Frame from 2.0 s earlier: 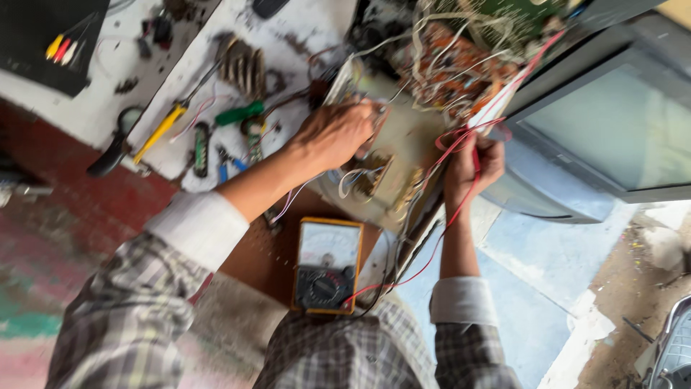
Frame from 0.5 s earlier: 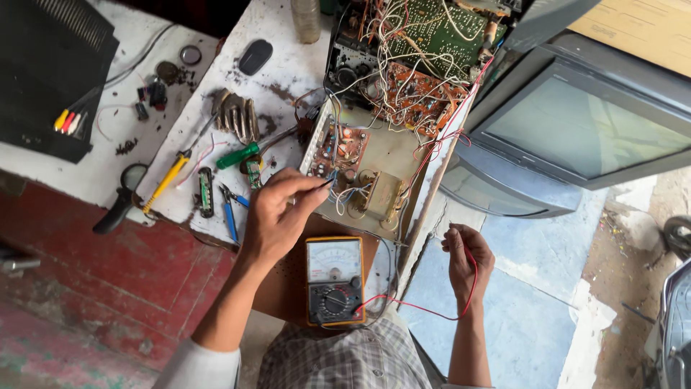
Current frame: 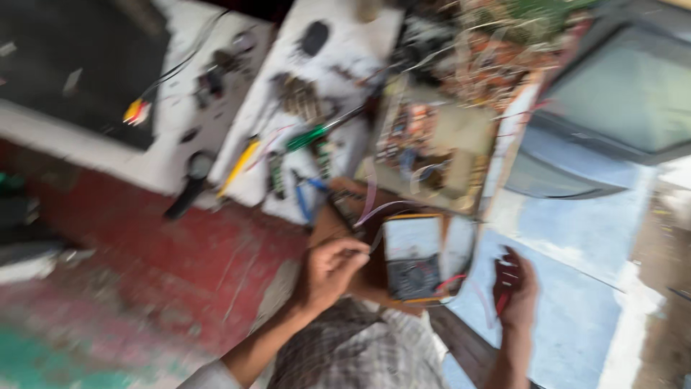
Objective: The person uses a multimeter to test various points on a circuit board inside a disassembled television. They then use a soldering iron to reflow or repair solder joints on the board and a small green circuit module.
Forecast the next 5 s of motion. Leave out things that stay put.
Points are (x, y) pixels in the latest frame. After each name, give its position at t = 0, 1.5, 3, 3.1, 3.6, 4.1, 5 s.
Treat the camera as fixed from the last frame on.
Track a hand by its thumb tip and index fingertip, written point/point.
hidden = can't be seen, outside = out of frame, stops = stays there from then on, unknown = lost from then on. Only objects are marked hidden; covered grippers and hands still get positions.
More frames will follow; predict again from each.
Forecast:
small green circuit module with wires: (343, 214) (343, 214) (308, 201) (319, 197) (329, 192) (324, 196) (311, 210)
red multimeter test lead: (500, 303) (450, 295) stops
black multimeter test lead: (375, 242) (326, 263) stops
left hand: (361, 256)/(365, 247) (323, 157)/(312, 160) (294, 216)/(293, 192) (303, 212)/(300, 187) (322, 203)/(320, 180) (317, 207)/(316, 188) (303, 222)/(305, 202)
right hand: (509, 261)/(508, 248) (366, 229)/(371, 224) (342, 180)/(337, 187) (351, 178)/(346, 185) (363, 178)/(356, 186) (362, 176)/(351, 180) (343, 167)/(338, 174)

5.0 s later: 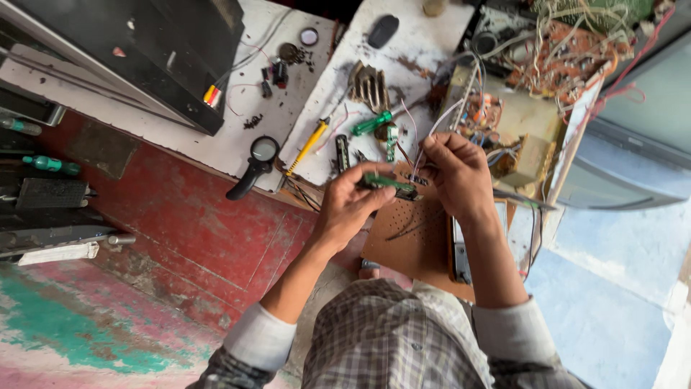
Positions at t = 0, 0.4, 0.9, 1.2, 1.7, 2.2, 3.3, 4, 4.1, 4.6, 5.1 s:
yellow soldering iron: (311, 140) (311, 140) (311, 140) (311, 140) (315, 151) (396, 191) outside outside outside outside (648, 141)
small green circuit module with wires: (389, 185) (342, 188) (289, 241) (274, 247) (249, 257) (283, 250) hidden (545, 155) (547, 153) (548, 151) hidden
left hand: (391, 190)/(390, 173) (362, 196)/(346, 179) (262, 213)/(283, 212) (233, 235)/(243, 215) (225, 232)/(239, 216) (289, 218)/(301, 215) (601, 86)/(595, 89) (574, 103)/(564, 106) stops
right hand: (432, 140)/(425, 147) (370, 164)/(366, 170) (304, 222)/(299, 219) (299, 197)/(296, 159) (292, 195)/(297, 172) (405, 213)/(406, 191) outside outside outside outside (638, 137)/(639, 139)

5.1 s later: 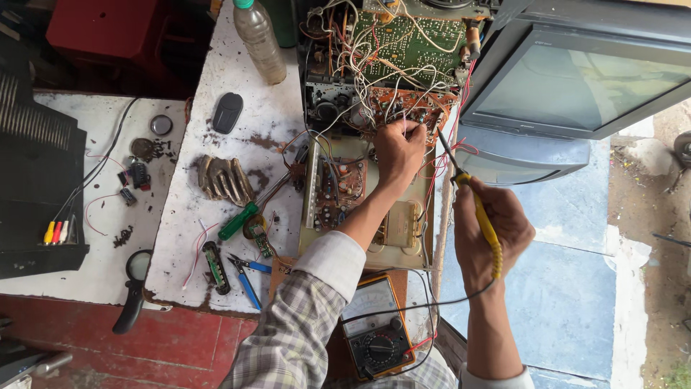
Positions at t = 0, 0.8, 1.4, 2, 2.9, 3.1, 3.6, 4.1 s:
yellow soldering iron: (473, 194) (457, 176) (457, 175) (455, 175) (453, 177) (466, 187) (503, 219) (531, 227)
right hand: (467, 186)/(471, 184) (451, 163)/(449, 169) (451, 163)/(451, 167) (448, 163)/(449, 169) (449, 167)/(450, 174) (461, 173)/(461, 180) (505, 209)/(505, 214) (539, 230)/(539, 223)

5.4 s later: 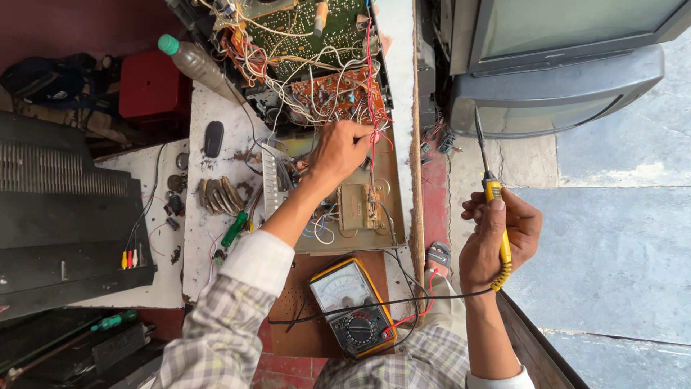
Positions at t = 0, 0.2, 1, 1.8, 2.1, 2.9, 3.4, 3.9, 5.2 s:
yellow soldering iron: (494, 202) (495, 202) (446, 189) (435, 182) (433, 182) (432, 186) (427, 182) stops
left hand: (370, 135)/(372, 128) (373, 125)/(373, 122) stops
right hand: (500, 203)/(504, 196) (500, 203)/(504, 196) (452, 187)/(452, 184) (444, 179)/(439, 176) (437, 178)/(436, 177) (439, 180)/(436, 182) (429, 180)/(427, 175) (427, 180)/(426, 174) (421, 180)/(422, 174)

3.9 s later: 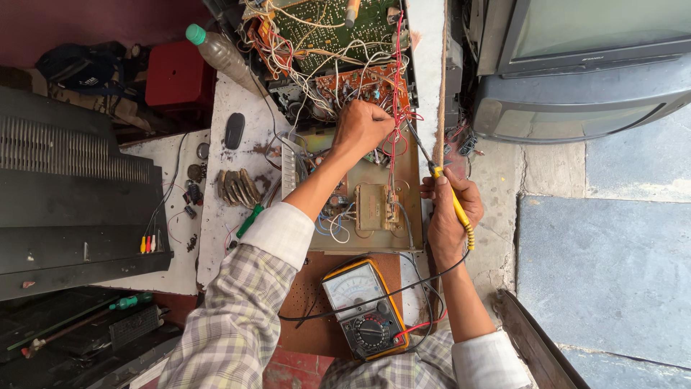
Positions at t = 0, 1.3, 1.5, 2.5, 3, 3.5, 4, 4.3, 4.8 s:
yellow soldering iron: (443, 182) (440, 182) (440, 181) (460, 191) (480, 208) (493, 226) (483, 233) (467, 226) (475, 227)
small green circuit module with wires: (379, 157) (378, 157) (378, 157) (379, 159) (382, 157) (376, 149) (374, 144) (376, 160) (396, 150)
left hand: (393, 120)/(390, 121) (394, 121)/(390, 120) (394, 121)/(390, 121) (395, 122)/(391, 121) (361, 150)/(369, 152) (366, 145)/(370, 145) (373, 133)/(380, 137) (376, 144)/(376, 147) (394, 141)/(399, 139)
right hand: (444, 180)/(443, 174) (438, 180)/(439, 173) (440, 180)/(440, 174) (463, 189)/(464, 180) (485, 208)/(488, 197) (499, 229)/(500, 217) (492, 250)/(487, 223) (466, 239)/(456, 220) (476, 243)/(465, 225)

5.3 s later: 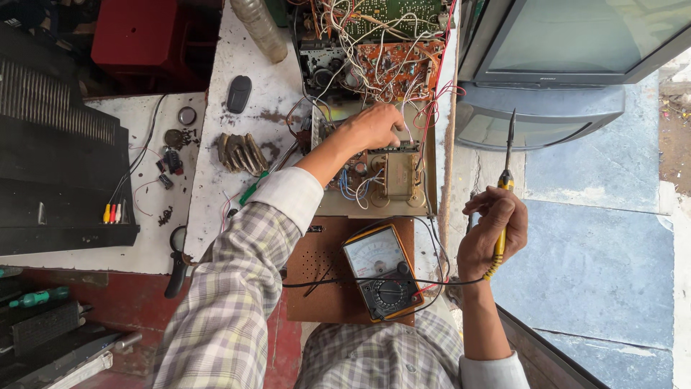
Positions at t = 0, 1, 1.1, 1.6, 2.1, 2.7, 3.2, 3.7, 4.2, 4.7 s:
yellow soldering iron: (505, 189) (502, 180) (503, 179) (503, 178) (506, 175) (502, 178) (439, 128) (433, 124) stops
small green circuit module with wires: (393, 147) (408, 134) (412, 130) (412, 139) (401, 136) (396, 142) (392, 145) (389, 149) stops
left hand: (394, 142)/(401, 129) (404, 145)/(403, 131) (406, 141)/(405, 130) (407, 143)/(402, 132) (398, 108)/(403, 109) (407, 95)/(401, 103) (401, 94)/(400, 98) (405, 89)/(401, 94) stops
right hand: (509, 204)/(492, 191) (503, 187)/(489, 178) (502, 187)/(488, 179) (503, 185)/(489, 177) (510, 187)/(499, 173) (510, 173)/(507, 175) (437, 114)/(434, 126) (429, 109)/(428, 121) stops

